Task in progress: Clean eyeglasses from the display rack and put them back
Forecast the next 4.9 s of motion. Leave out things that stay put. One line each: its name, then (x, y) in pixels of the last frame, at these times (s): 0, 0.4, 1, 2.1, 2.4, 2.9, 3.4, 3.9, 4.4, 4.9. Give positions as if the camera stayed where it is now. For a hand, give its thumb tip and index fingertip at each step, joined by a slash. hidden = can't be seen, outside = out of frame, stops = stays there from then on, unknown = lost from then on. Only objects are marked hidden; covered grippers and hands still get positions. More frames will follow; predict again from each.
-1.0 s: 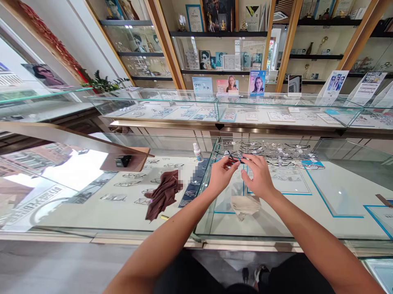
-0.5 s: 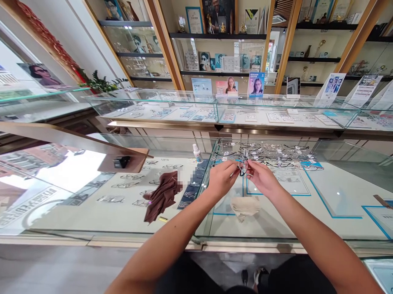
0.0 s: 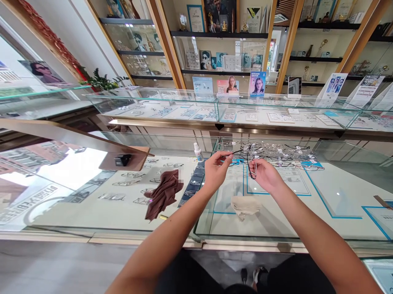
dark thin-framed eyeglasses: (249, 159) (249, 161) (248, 161) (256, 155) (275, 146) (271, 146) (270, 146) (261, 155) (247, 165) (247, 164)
small white spray bottle: (198, 151) (198, 151) (198, 151) (198, 151) (198, 151) (199, 150) (202, 145) (218, 160) (228, 166) (230, 167)
left hand: (232, 155)/(232, 154) (226, 149)/(223, 148) (246, 174)/(243, 173) (239, 165)/(235, 166) (225, 153)/(221, 152) (205, 152)/(196, 146) (210, 149)/(208, 147) (213, 144)/(219, 168) (232, 157)/(229, 174) (234, 158)/(231, 177)
right hand: (252, 159)/(255, 163) (252, 160)/(256, 164) (250, 160)/(251, 163) (256, 154)/(258, 155) (276, 145)/(277, 149) (272, 148)/(272, 150) (268, 152)/(270, 154) (258, 157)/(259, 160) (243, 169)/(244, 173) (245, 166)/(247, 170)

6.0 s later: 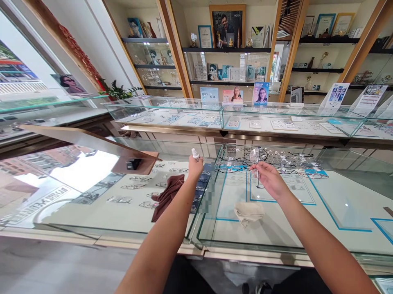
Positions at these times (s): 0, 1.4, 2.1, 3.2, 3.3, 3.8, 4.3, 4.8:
dark thin-framed eyeglasses: (257, 166) (262, 159) (261, 162) (262, 161) (263, 161) (264, 161) (260, 163) (256, 167)
beige cleaning cloth: (249, 212) (247, 211) (241, 179) (245, 177) (248, 177) (244, 173) (246, 176) (246, 177)
left hand: (201, 157)/(199, 156) (239, 209)/(239, 208) (235, 164)/(231, 166) (240, 166)/(245, 172) (243, 174)/(246, 176) (241, 169)/(241, 169) (246, 179)/(246, 172) (252, 185)/(249, 171)
right hand: (256, 165)/(257, 169) (262, 160)/(263, 163) (261, 161)/(262, 165) (264, 162)/(264, 166) (266, 160)/(265, 164) (265, 159)/(266, 164) (259, 162)/(259, 166) (253, 166)/(254, 170)

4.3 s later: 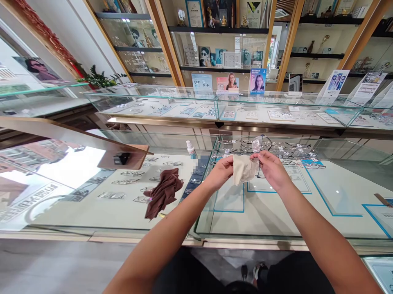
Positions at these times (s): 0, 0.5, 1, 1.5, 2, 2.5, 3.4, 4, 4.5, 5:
dark thin-framed eyeglasses: (258, 154) (254, 159) (253, 157) (249, 158) (249, 160) (249, 160) (257, 169) (255, 165) (251, 162) (251, 163)
beige cleaning cloth: (244, 168) (244, 170) (245, 169) (248, 175) (247, 174) (249, 174) (249, 189) (247, 184) (250, 179) (248, 176)
left hand: (243, 171)/(243, 164) (250, 177)/(247, 163) (250, 174)/(250, 162) (251, 171)/(252, 170) (251, 169)/(250, 170) (248, 166)/(249, 171) (256, 180)/(248, 185) (253, 176)/(251, 174) (251, 171)/(244, 171) (253, 172)/(249, 170)
right hand: (257, 153)/(257, 158) (250, 158)/(252, 161) (253, 158)/(253, 160) (249, 161)/(249, 164) (249, 160)/(249, 164) (251, 159)/(249, 161) (248, 166)/(245, 171) (251, 161)/(247, 161) (250, 161)/(251, 159) (248, 163)/(246, 163)

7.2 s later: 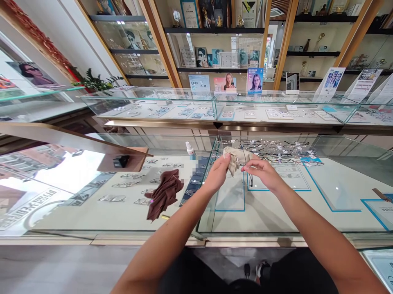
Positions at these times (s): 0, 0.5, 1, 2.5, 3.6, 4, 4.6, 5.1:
dark thin-framed eyeglasses: (245, 163) (243, 166) (241, 171) (237, 171) (255, 157) (265, 151) (269, 146) (257, 154)
beige cleaning cloth: (238, 158) (237, 161) (234, 167) (234, 166) (243, 159) (254, 165) (251, 199) (250, 200)
left hand: (230, 152)/(237, 160) (242, 162)/(239, 161) (238, 157)/(233, 168) (229, 151)/(231, 167) (236, 167)/(250, 160) (256, 187)/(267, 175) (256, 177)/(249, 187) (234, 165)/(235, 152)

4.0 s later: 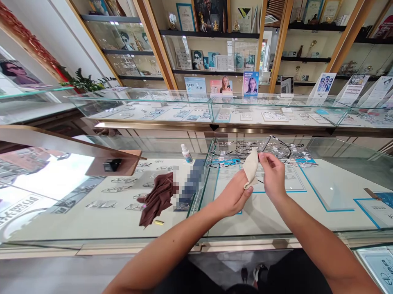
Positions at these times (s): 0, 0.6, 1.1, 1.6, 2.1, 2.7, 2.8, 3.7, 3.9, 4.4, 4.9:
dark thin-framed eyeglasses: (261, 153) (264, 148) (253, 157) (245, 163) (244, 163) (246, 105) (244, 108) (237, 106) (238, 105) stops
beige cleaning cloth: (251, 167) (247, 202) stops
left hand: (252, 189)/(263, 177) (252, 179)/(245, 189) (231, 167)/(231, 154) (247, 176)/(237, 149) (247, 174)/(238, 154) (236, 112)/(208, 89) (234, 116)/(206, 94) (226, 116)/(198, 97) (227, 115)/(201, 94) (227, 115)/(203, 91) (226, 114)/(203, 89)
right hand: (258, 152)/(256, 160) (267, 148)/(267, 155) (259, 158)/(263, 166) (253, 170)/(258, 177) (249, 169)/(255, 176) (259, 124)/(277, 91) (256, 126)/(272, 95) (255, 118)/(272, 99) (257, 117)/(272, 99) (259, 115)/(274, 96) (259, 116)/(272, 95)

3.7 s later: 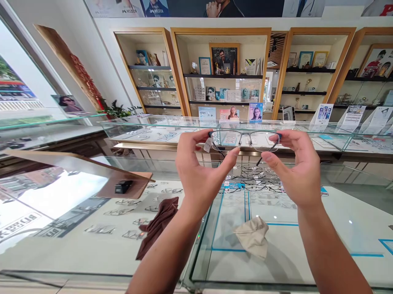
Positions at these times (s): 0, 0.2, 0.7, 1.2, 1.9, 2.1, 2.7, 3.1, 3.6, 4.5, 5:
dark thin-framed eyeglasses: (244, 140) (246, 139) (248, 137) (248, 137) (251, 136) (251, 137) (253, 136) (253, 136) (247, 136) stops
left hand: (235, 147)/(212, 132) (236, 147)/(214, 130) (236, 146)/(217, 127) (235, 146)/(217, 126) (237, 147)/(221, 128) (236, 146)/(221, 128) (237, 146)/(223, 129) (237, 147)/(224, 129) (238, 146)/(216, 127) stops
right hand: (261, 151)/(275, 134) (262, 149)/(275, 133) (264, 148)/(277, 131) (264, 148)/(276, 130) (265, 147)/(280, 127) (266, 147)/(280, 127) (267, 148)/(282, 128) (266, 149)/(283, 127) (264, 146)/(273, 127) stops

